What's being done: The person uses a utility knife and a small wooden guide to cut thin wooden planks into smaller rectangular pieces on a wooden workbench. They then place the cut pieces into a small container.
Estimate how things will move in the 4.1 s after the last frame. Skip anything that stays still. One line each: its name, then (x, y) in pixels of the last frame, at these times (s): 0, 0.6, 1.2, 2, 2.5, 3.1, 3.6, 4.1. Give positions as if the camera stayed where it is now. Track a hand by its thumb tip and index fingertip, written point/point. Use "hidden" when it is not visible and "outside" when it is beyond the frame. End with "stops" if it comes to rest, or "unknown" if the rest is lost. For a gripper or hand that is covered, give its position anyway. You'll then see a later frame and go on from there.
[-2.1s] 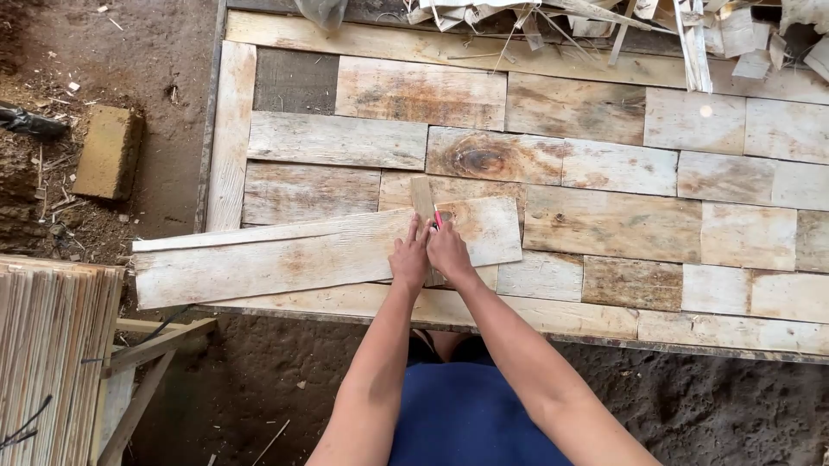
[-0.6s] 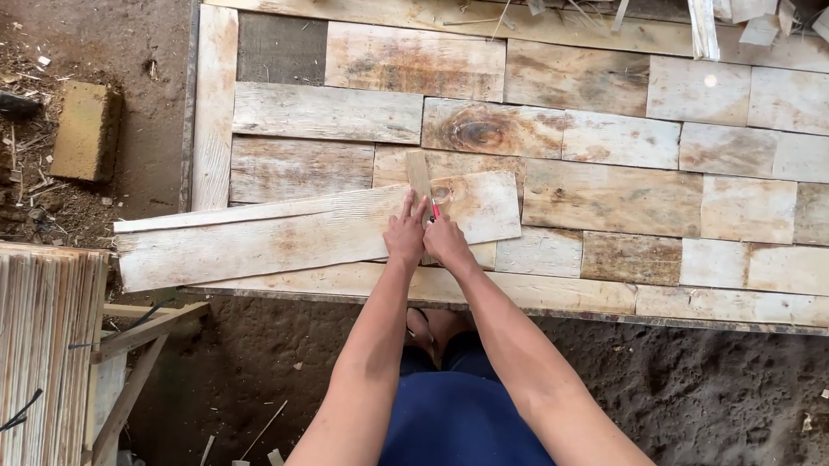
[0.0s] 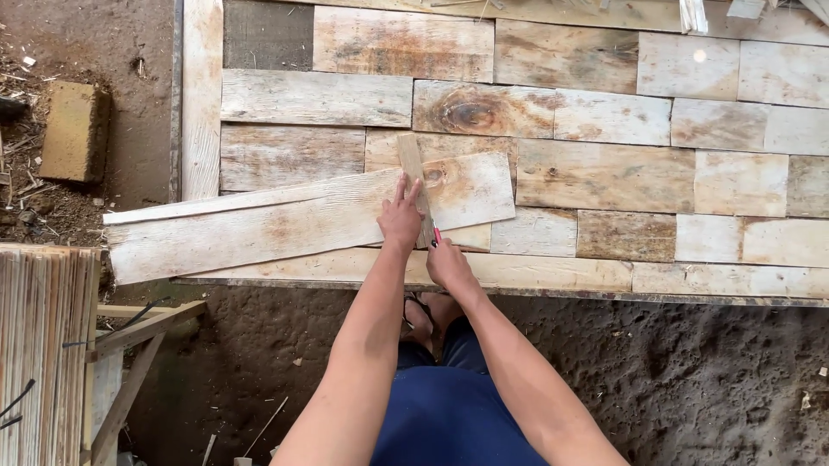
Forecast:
red utility knife: (437, 237) (446, 215) (428, 173) (426, 175) (428, 195) (436, 236) (444, 202) (426, 177)
right hand: (430, 248)/(442, 255) (438, 222)/(443, 229) (419, 181)/(430, 191) (416, 182)/(429, 190) (420, 202)/(432, 207) (432, 242)/(442, 251) (436, 209)/(443, 223) (418, 183)/(430, 193)

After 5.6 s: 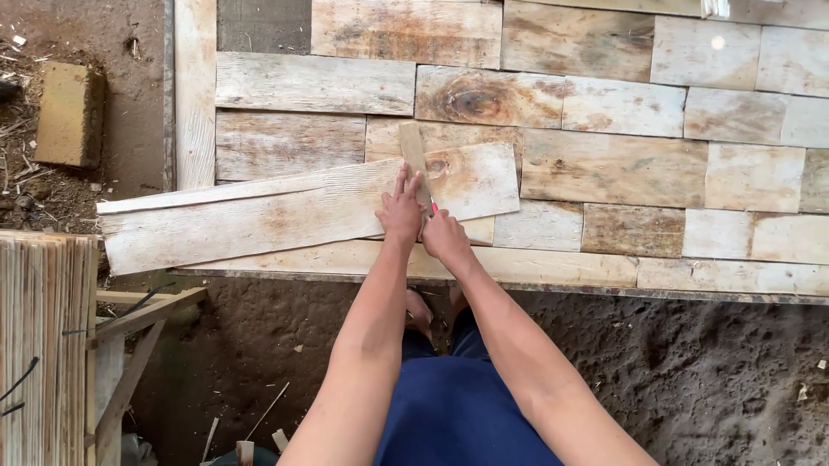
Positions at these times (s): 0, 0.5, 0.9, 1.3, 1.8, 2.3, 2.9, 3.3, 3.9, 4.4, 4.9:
red utility knife: (434, 210) (439, 232) (442, 242) (442, 190) (429, 168) (427, 169) (434, 210) (440, 225) (449, 241) (461, 227) (442, 204)
left hand: (421, 209)/(420, 177) (423, 209)/(419, 176) (423, 207)/(419, 175) (419, 209)/(418, 177) (415, 209)/(420, 179) (415, 202)/(419, 176) (421, 209)/(418, 176) (423, 207)/(418, 175) (425, 210)/(414, 176) (418, 213)/(403, 176) (406, 192)/(406, 182)
right hand: (427, 219)/(439, 226) (431, 242)/(443, 249) (434, 252)/(446, 259) (434, 196)/(442, 205) (420, 173)/(433, 182) (417, 177)/(430, 185) (427, 219)/(438, 228) (430, 235)/(443, 243) (435, 245)/(437, 250) (443, 223)/(451, 231) (423, 210)/(433, 210)

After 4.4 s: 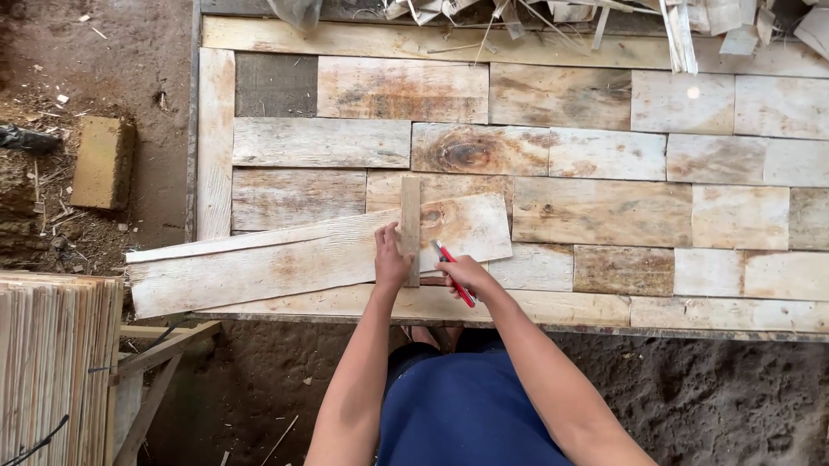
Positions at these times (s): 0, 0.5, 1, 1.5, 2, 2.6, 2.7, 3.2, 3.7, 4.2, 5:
red utility knife: (452, 271) (434, 250) (595, 213) (580, 237) (568, 228) stops
small wooden guide strip: (411, 230) (420, 226) (585, 189) (601, 179) (586, 189) stops
long thin pale wooden plank: (320, 255) (320, 255) (323, 257) (322, 252) (325, 259) (319, 246) (319, 246) (317, 239) (318, 242) (318, 237) (317, 235)
left hand: (413, 257)/(397, 223) (400, 239)/(400, 229) (415, 230)/(404, 209) (420, 208)/(408, 211) (420, 201)/(406, 222) (412, 189)/(402, 210) (410, 187)/(401, 209) (405, 175)/(394, 200) (418, 173)/(406, 201) (415, 163)/(403, 189) (413, 154)/(402, 184)
right hand: (434, 268)/(442, 275) (416, 256)/(425, 256) (572, 211)/(586, 211) (552, 200)/(563, 185) (438, 191)/(451, 208) (436, 177)/(446, 207) (435, 174)/(444, 203) (428, 172)/(434, 180) (417, 169)/(429, 196) (416, 156)/(424, 188) (408, 154)/(420, 182)

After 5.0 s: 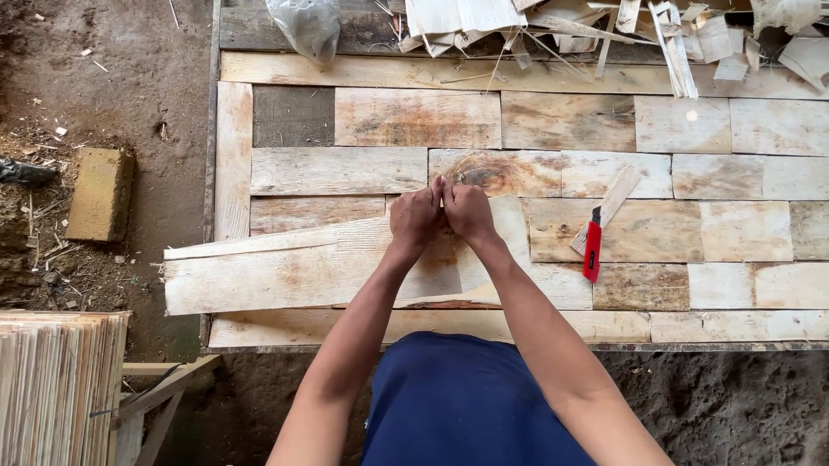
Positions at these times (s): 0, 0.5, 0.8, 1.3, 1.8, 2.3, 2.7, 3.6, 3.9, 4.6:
red utility knife: (592, 246) (592, 246) (592, 246) (592, 246) (592, 246) (592, 246) (592, 246) (592, 246) (593, 235) (453, 213)
left hand: (446, 181)/(433, 209) (444, 181)/(435, 208) (443, 178)/(435, 206) (449, 186)/(427, 201) (434, 249)/(422, 199) (437, 274)/(428, 208) (447, 282)/(443, 223) (439, 282)/(440, 222) stops
right hand: (440, 181)/(450, 207) (440, 175)/(450, 212) (440, 174)/(442, 205) (458, 216)/(458, 199) (471, 195)/(472, 198) (483, 228)/(484, 240) (488, 246)/(482, 247) (550, 219)/(546, 222) (575, 249)/(604, 248) (454, 223)/(463, 229)

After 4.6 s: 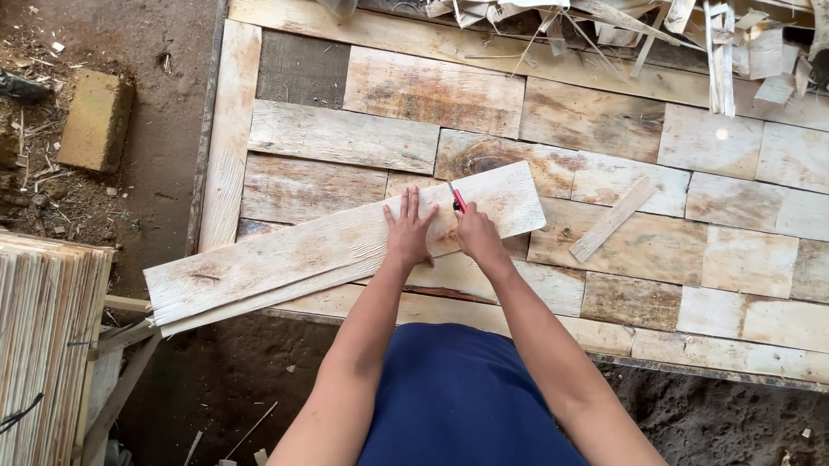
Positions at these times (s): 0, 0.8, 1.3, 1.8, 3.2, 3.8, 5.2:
red utility knife: (459, 202) (453, 202) (455, 208) (459, 221) (453, 202) (453, 202) (462, 231)
right hand: (458, 213)/(466, 219) (451, 212)/(461, 218) (456, 220)/(466, 225) (458, 233)/(467, 235) (450, 213)/(460, 219) (451, 212)/(460, 219) (460, 243)/(469, 245)

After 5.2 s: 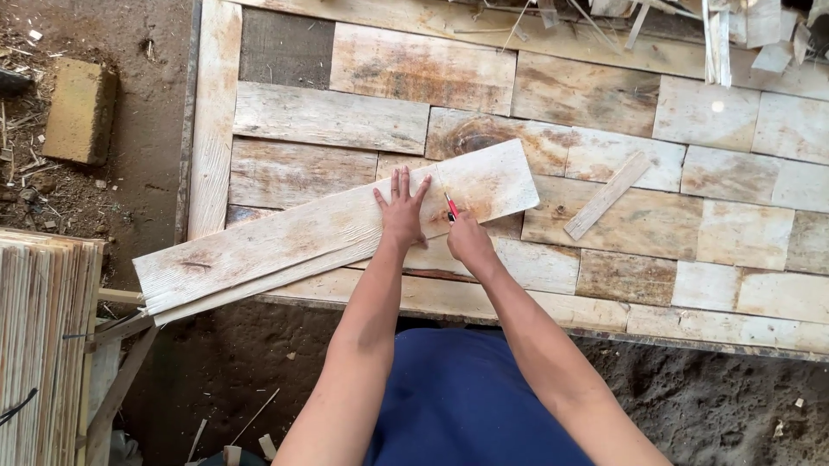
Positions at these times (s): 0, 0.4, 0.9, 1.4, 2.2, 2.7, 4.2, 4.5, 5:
red utility knife: (453, 211) (456, 220) (459, 235) (464, 243) (484, 279) stops
long thin pale wooden plank: (339, 232) (338, 230) (336, 231) (333, 230) (358, 224) (365, 218) (304, 246) stops
small rectangular wood piece: hidden hidden hidden hidden hidden hidden (513, 178) (529, 188) (500, 179)
left hand: (424, 247)/(429, 178) (425, 247)/(430, 178) (425, 247)/(431, 179) (426, 247)/(431, 178) (434, 253)/(436, 175) (439, 242)/(437, 167) (468, 224)/(471, 215) (456, 226)/(469, 213) (459, 205)/(458, 190)
right hand: (452, 223)/(462, 226) (457, 236)/(465, 240) (460, 253)/(468, 258) (463, 261)/(474, 267) (507, 187)/(498, 203) (511, 173)/(511, 191) (512, 211)/(514, 214) (526, 217)/(524, 222) (513, 209)/(514, 210)

